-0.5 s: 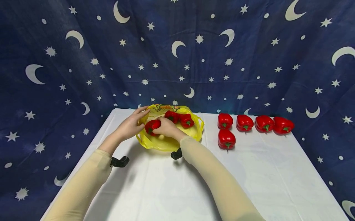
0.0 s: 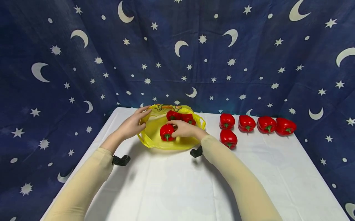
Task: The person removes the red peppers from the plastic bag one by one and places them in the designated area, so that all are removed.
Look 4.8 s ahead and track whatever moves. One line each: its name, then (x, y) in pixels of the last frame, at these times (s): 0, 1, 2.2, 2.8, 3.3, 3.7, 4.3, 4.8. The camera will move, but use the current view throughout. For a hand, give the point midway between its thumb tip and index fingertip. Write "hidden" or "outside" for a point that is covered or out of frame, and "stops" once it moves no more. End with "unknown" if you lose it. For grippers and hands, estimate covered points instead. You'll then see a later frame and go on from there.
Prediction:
red bell pepper: (168, 132) (168, 132) (166, 132) (166, 132) (171, 131) (179, 128) (205, 122) (232, 122)
right hand: (170, 130) (168, 132) (166, 133) (165, 133) (169, 132) (178, 128) (206, 122) (236, 122)

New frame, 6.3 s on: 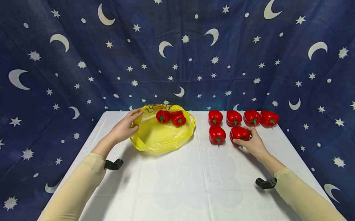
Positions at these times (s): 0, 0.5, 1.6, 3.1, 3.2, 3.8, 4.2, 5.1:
red bell pepper: (178, 118) (178, 118) (178, 118) (178, 118) (178, 118) (177, 117) (175, 117) (169, 130)
right hand: (242, 133) (242, 133) (242, 134) (195, 119) (191, 119) (177, 118) (177, 117) (171, 130)

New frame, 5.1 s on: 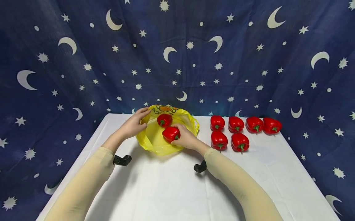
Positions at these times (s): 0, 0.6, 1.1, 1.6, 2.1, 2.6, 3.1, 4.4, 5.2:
red bell pepper: (171, 134) (171, 135) (171, 135) (171, 135) (173, 132) (190, 125) (218, 123) (262, 141) (262, 141)
right hand: (173, 134) (173, 135) (173, 136) (172, 136) (174, 134) (192, 126) (221, 123) (265, 141) (265, 142)

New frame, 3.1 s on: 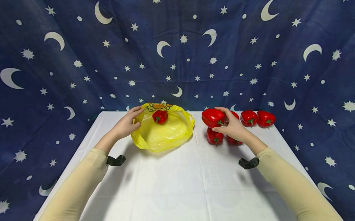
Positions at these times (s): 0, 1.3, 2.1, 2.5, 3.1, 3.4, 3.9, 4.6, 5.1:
red bell pepper: (214, 118) (257, 134) stops
right hand: (216, 118) (260, 135) (260, 135) (260, 135) (262, 134) (270, 125) (217, 120) (166, 120) (165, 116)

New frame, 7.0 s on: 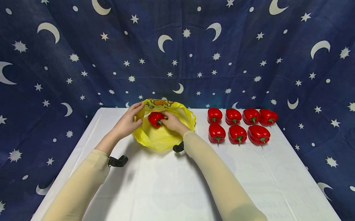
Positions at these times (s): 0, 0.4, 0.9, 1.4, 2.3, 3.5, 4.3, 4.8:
red bell pepper: (156, 119) (157, 120) (157, 120) (158, 121) (183, 117) (258, 117) (282, 130) (282, 134)
right hand: (161, 116) (159, 119) (156, 120) (158, 121) (185, 117) (264, 117) (285, 129) (286, 133)

